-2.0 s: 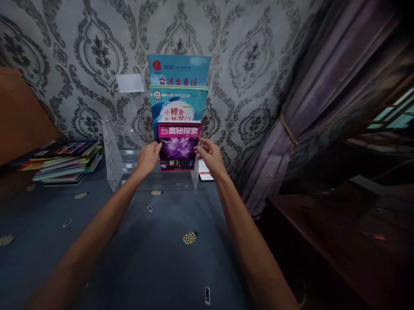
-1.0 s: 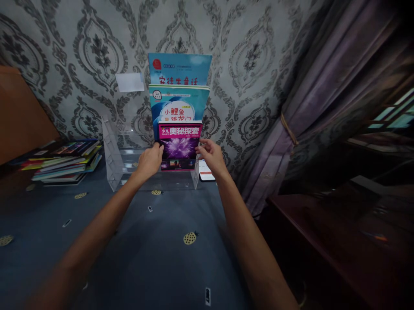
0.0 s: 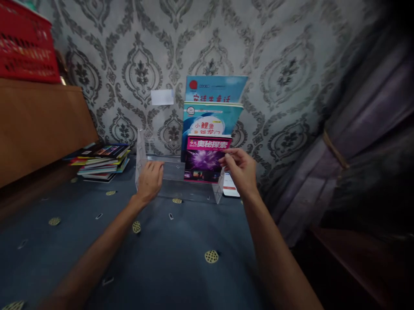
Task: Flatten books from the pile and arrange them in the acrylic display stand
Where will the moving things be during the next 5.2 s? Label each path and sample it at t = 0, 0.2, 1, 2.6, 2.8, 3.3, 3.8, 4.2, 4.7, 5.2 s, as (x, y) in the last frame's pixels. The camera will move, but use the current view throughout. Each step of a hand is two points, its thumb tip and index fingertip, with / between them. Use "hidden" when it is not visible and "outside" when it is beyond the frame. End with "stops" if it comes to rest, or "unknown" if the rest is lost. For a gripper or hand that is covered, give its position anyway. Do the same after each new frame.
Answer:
dark blue book with tank cover: (103, 151) (103, 151) (109, 153) hidden (96, 231) (157, 244) (158, 247) (161, 242) (160, 246) (158, 245)
left hand: (161, 167)/(165, 165) (136, 164)/(139, 162) (112, 159)/(115, 155) unknown
right hand: (223, 154)/(222, 152) (196, 166)/(193, 165) (159, 239)/(153, 235) (156, 239)/(151, 238) (158, 235)/(151, 232) (163, 231)/(159, 229) (171, 227)/(162, 221) (176, 229)/(167, 223) (175, 228)/(170, 224) (169, 237)/(164, 231)

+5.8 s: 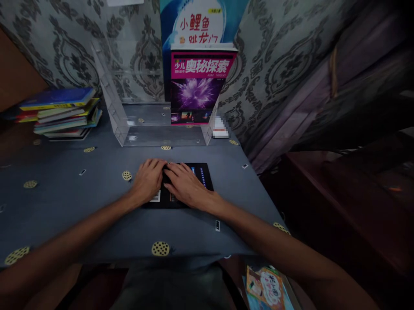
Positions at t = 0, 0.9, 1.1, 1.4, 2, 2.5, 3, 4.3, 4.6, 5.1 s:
dark blue book with tank cover: (177, 185) (177, 185) (178, 184) (178, 184) (178, 185) (178, 184) (179, 184) (165, 192) (146, 196) (145, 196)
left hand: (159, 171)/(167, 164) (141, 164)/(155, 165) (142, 164)/(155, 164) (142, 163)/(154, 164) (143, 162)/(152, 163) (165, 183)/(165, 184) (162, 182)/(164, 174) (144, 170)/(154, 166) (154, 167)/(158, 164) (178, 183)/(172, 174)
right hand: (165, 185)/(161, 173) (185, 176)/(182, 167) (161, 204)/(153, 197) (150, 206)/(142, 198) (153, 173)/(147, 164) (157, 169)/(152, 163) (199, 165)/(193, 157) (186, 209)/(178, 192) (163, 224)/(152, 211) (187, 164)/(181, 162)

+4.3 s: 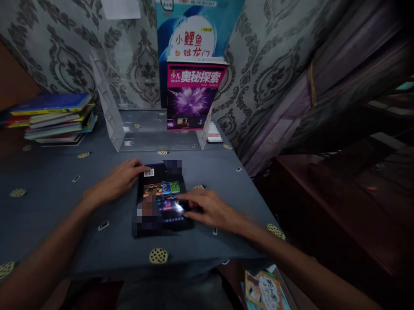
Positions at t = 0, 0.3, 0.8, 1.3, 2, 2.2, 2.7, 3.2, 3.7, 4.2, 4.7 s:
dark blue book with tank cover: (162, 197) (143, 201) (142, 201) (142, 200) (143, 200) (143, 199) (143, 200) (144, 199) (146, 200) (146, 199) (150, 185)
left hand: (141, 175)/(151, 171) (151, 172)/(155, 168) (175, 187)/(169, 179) (176, 183)/(171, 181) (177, 182)/(170, 182) (177, 182)/(170, 182) (177, 184)/(170, 182) (177, 182)/(170, 182) (173, 189)/(171, 179) (138, 235)/(160, 199) (166, 213)/(167, 192)
right hand: (184, 213)/(175, 197) (161, 230)/(149, 217) (183, 169)/(178, 167) (186, 170)/(178, 167) (186, 170)/(179, 166) (188, 169)/(180, 164) (189, 170)/(181, 163) (188, 172)/(179, 165) (185, 174)/(178, 169) (182, 176)/(175, 166) (168, 167)/(163, 160)

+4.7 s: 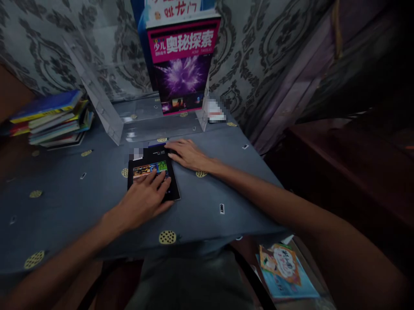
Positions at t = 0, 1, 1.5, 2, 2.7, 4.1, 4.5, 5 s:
left hand: (171, 200)/(170, 180) (174, 195)/(173, 183) (172, 195)/(172, 182) (170, 193)/(172, 182) (168, 197)/(170, 185) (134, 164)/(137, 157) (131, 164)/(137, 157) (127, 162)/(135, 155)
right hand: (168, 155)/(163, 148) (182, 177)/(172, 177) (180, 190)/(174, 194) (178, 204)/(182, 206) (178, 195)/(179, 202) (164, 171)/(160, 159) (161, 159)/(159, 148) (136, 211)/(124, 208)

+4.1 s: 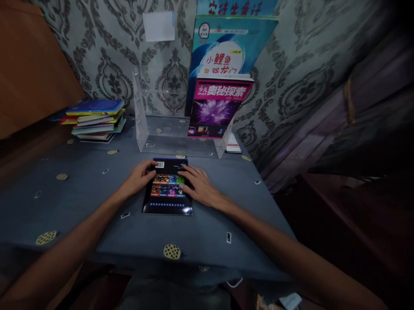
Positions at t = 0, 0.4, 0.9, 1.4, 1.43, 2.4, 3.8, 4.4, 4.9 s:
dark blue book with tank cover: (168, 185) (168, 185) (168, 185) (169, 186) (169, 186) (167, 187) (191, 159) (187, 161) (187, 160)
left hand: (156, 171)/(158, 166) (151, 170)/(157, 165) (148, 168)/(156, 163) (149, 168)/(156, 163) (149, 168)/(156, 163) (153, 186)/(168, 188) (169, 139)/(181, 147) (185, 169)/(183, 165) (180, 159)/(181, 165)
right hand: (179, 184)/(177, 172) (178, 172)/(177, 162) (148, 215)/(137, 209) (162, 182)/(156, 172) (164, 182)/(158, 172) (172, 203)/(171, 181) (207, 162)/(199, 165) (196, 173)/(196, 162) (197, 171)/(195, 165)

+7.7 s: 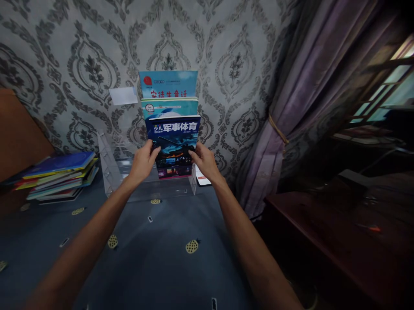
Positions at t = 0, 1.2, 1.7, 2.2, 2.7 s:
dark blue book with tank cover: (173, 144) (173, 155) stops
left hand: (160, 148)/(157, 151) (158, 160)/(155, 154) (160, 163)/(159, 159) stops

